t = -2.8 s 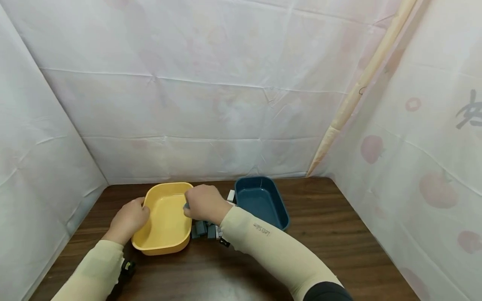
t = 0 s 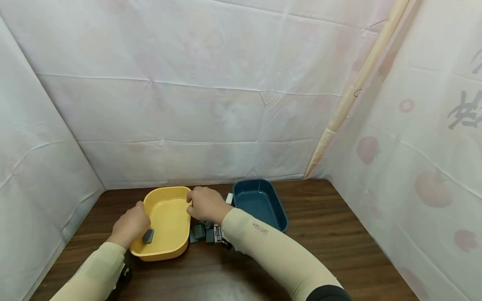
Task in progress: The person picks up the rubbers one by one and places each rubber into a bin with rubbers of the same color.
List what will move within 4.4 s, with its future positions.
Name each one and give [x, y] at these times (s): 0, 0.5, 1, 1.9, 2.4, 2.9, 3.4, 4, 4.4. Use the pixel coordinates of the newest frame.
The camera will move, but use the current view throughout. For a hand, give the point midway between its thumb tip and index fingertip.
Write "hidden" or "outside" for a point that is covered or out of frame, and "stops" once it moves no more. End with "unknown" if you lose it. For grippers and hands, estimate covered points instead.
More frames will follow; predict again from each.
grey-blue rubber: hidden hidden hidden hidden hidden [172, 222] [162, 236] [156, 237] [156, 236]
right hand: [184, 208] [197, 222] [199, 224] [199, 222] [193, 212] [172, 224] [165, 235] [160, 238] [163, 241]

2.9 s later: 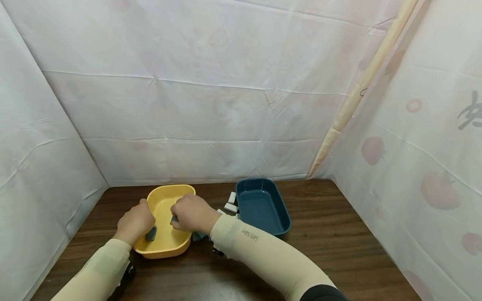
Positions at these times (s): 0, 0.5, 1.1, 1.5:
grey-blue rubber: [175, 220] [165, 234] [158, 235] [158, 234]
right hand: [175, 222] [167, 233] [163, 236] [165, 239]

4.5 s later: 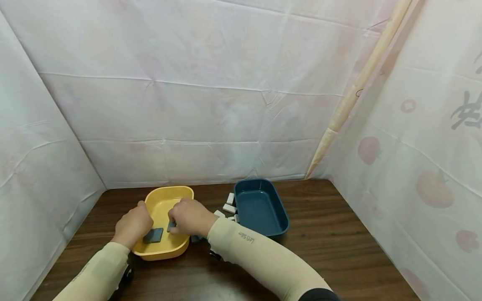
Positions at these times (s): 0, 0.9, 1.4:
grey-blue rubber: [171, 226] [164, 234] [164, 235]

